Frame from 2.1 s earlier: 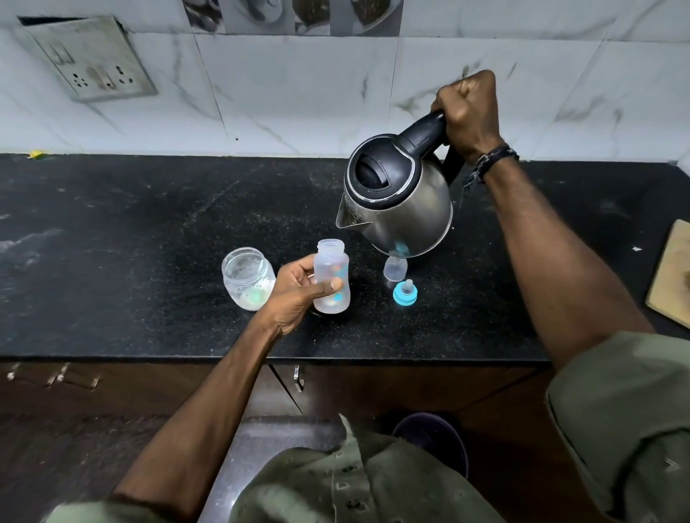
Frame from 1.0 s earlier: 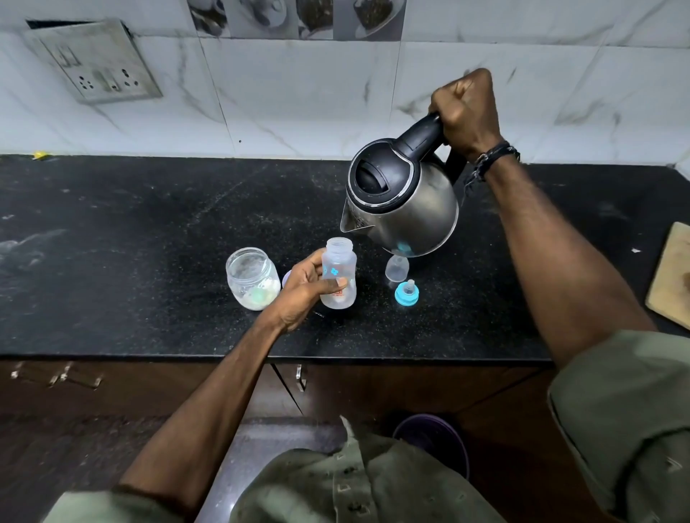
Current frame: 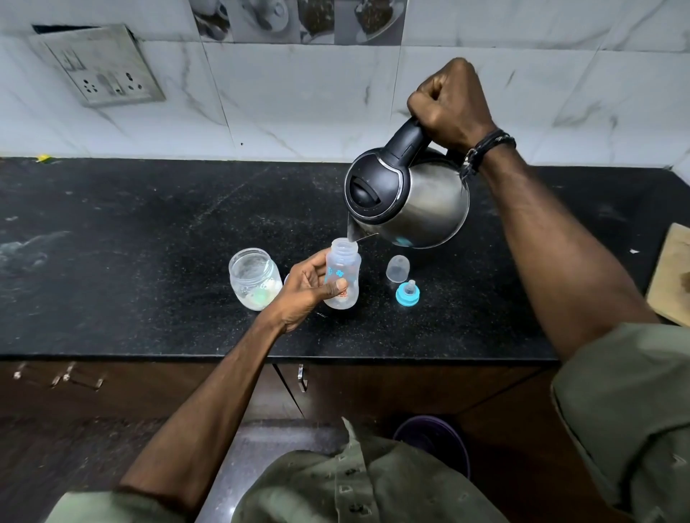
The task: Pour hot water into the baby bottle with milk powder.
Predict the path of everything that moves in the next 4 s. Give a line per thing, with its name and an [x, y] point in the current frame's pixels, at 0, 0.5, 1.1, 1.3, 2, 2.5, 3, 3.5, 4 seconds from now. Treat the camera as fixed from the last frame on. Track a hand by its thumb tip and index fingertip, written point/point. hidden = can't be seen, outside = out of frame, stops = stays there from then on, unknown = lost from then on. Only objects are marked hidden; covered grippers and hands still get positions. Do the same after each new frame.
right hand: [416, 105]/[443, 116] [408, 104]/[438, 112] [406, 101]/[431, 115] [406, 99]/[429, 115] [401, 98]/[430, 108] stops

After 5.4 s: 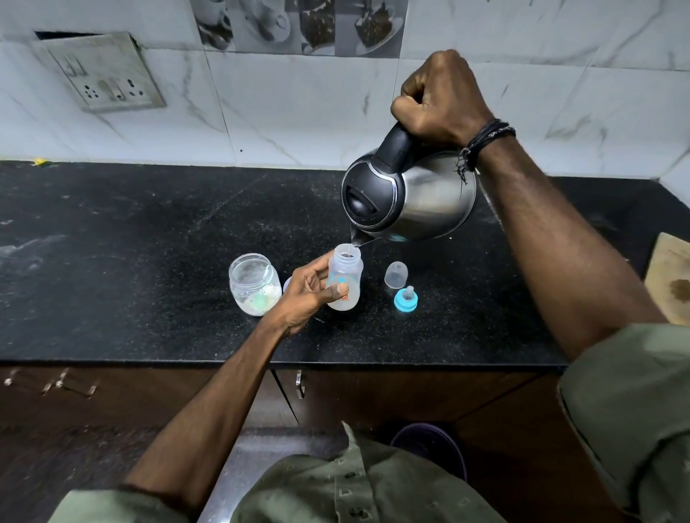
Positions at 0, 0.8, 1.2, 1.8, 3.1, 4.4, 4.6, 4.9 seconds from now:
steel electric kettle with black handle: [411, 194] [413, 197] [413, 198] [412, 200] [405, 180] [354, 166] [355, 168] [355, 172]
translucent printed baby bottle: [344, 279] [345, 280] [345, 281] [343, 281] [350, 282] [359, 294] stops
left hand: [355, 290]/[345, 258] [349, 294]/[344, 261] [347, 293]/[345, 258] [350, 291]/[345, 257] [353, 301]/[347, 265] [364, 309]/[357, 278] stops
right hand: [404, 104]/[425, 120] [406, 105]/[428, 120] [405, 105]/[427, 120] [407, 106]/[428, 121] [455, 104]/[469, 131] [404, 135]/[399, 152] [403, 138]/[401, 153] [401, 142]/[399, 157]

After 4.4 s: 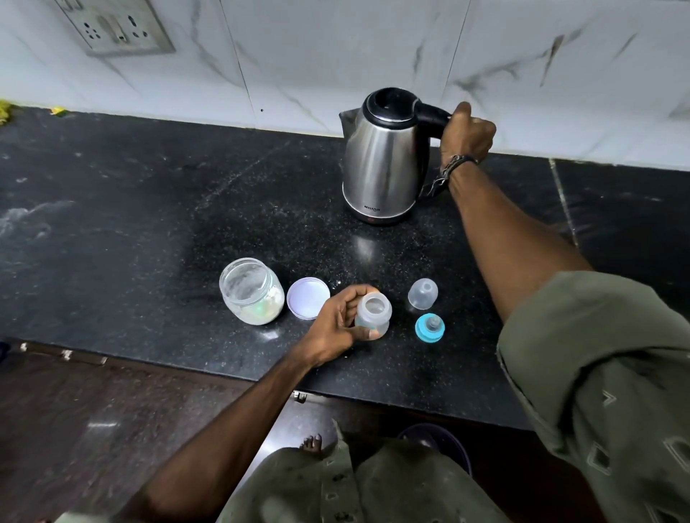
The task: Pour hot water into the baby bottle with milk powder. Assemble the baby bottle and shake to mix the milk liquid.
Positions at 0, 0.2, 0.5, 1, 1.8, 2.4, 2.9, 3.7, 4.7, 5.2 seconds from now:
steel electric kettle with black handle: [385, 157] [386, 159] [385, 164] [386, 165] [382, 171] stops
blue screw ring with nipple: [430, 327] [430, 327] [430, 327] [430, 327] [431, 326] [427, 311] [381, 301] [371, 302] stops
right hand: [461, 112]/[450, 137] [459, 115]/[453, 138] [456, 121]/[450, 142] [470, 120]/[458, 139] [411, 339]/[438, 319] [417, 328]/[434, 305] [381, 324]/[377, 285] [348, 294]/[384, 279] [384, 316]/[355, 301] [380, 324]/[366, 294]

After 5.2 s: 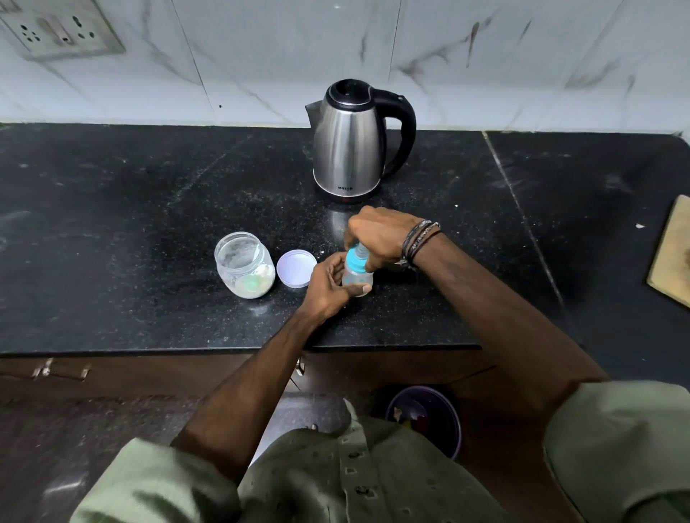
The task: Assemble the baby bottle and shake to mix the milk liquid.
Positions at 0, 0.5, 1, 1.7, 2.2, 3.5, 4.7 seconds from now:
clear dome bottle cap: hidden hidden hidden hidden hidden [399, 247] [358, 250]
right hand: [370, 267]/[354, 246] [345, 263]/[380, 241] [337, 258]/[382, 253] [344, 260]/[380, 251] [357, 273]/[368, 257] [390, 254]/[410, 228] [358, 268]/[350, 230]

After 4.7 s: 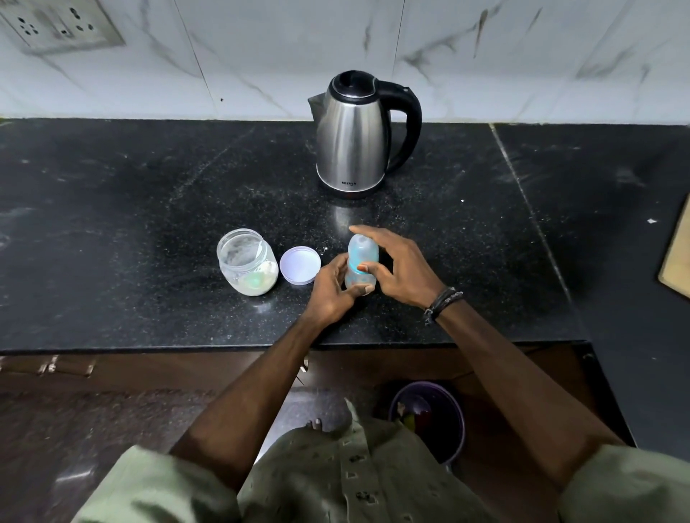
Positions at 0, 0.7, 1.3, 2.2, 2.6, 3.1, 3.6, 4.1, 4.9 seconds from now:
translucent printed baby bottle: [360, 279] [359, 279] [360, 279] [381, 242] [377, 248] [376, 249] [381, 228] [392, 217] [391, 223]
blue screw ring with nipple: [362, 258] [362, 258] [362, 260] [408, 203] [400, 206] [395, 205] [417, 197] [431, 190] [427, 186]
clear dome bottle cap: [362, 247] [364, 249] [363, 248] [420, 189] [409, 190] [403, 190] [431, 185] [446, 181] [440, 171]
left hand: [371, 288]/[361, 263] [371, 289]/[359, 263] [339, 296]/[332, 270] [324, 282]/[322, 289] stops
right hand: [362, 265]/[354, 227] [365, 271]/[361, 231] [347, 285]/[365, 253] [388, 218]/[383, 223] [383, 225]/[379, 224] [381, 224]/[377, 229] [390, 210]/[386, 216] [399, 203]/[394, 206] [399, 207]/[394, 205]

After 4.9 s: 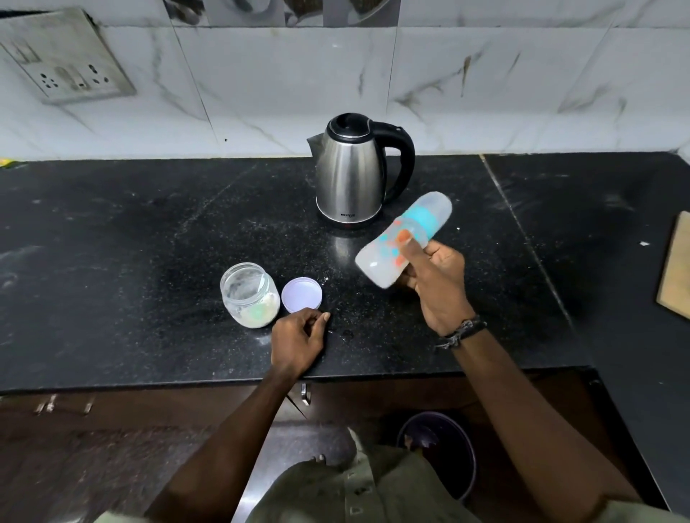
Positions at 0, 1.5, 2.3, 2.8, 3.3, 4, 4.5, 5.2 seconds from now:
translucent printed baby bottle: [389, 256] [380, 274] [383, 281] [385, 283] [385, 274] [384, 288] [388, 292] [392, 282]
blue screw ring with nipple: [422, 220] [394, 235] [397, 245] [394, 247] [401, 237] [396, 248] [393, 253] [399, 245]
clear dome bottle cap: [433, 206] [401, 215] [404, 224] [399, 227] [409, 217] [402, 228] [395, 233] [401, 225]
right hand: [396, 241]/[391, 238] [379, 268]/[378, 246] [384, 277]/[384, 253] [382, 280]/[382, 256] [383, 272]/[384, 251] [383, 284]/[382, 261] [384, 284]/[383, 263] [383, 276]/[387, 257]

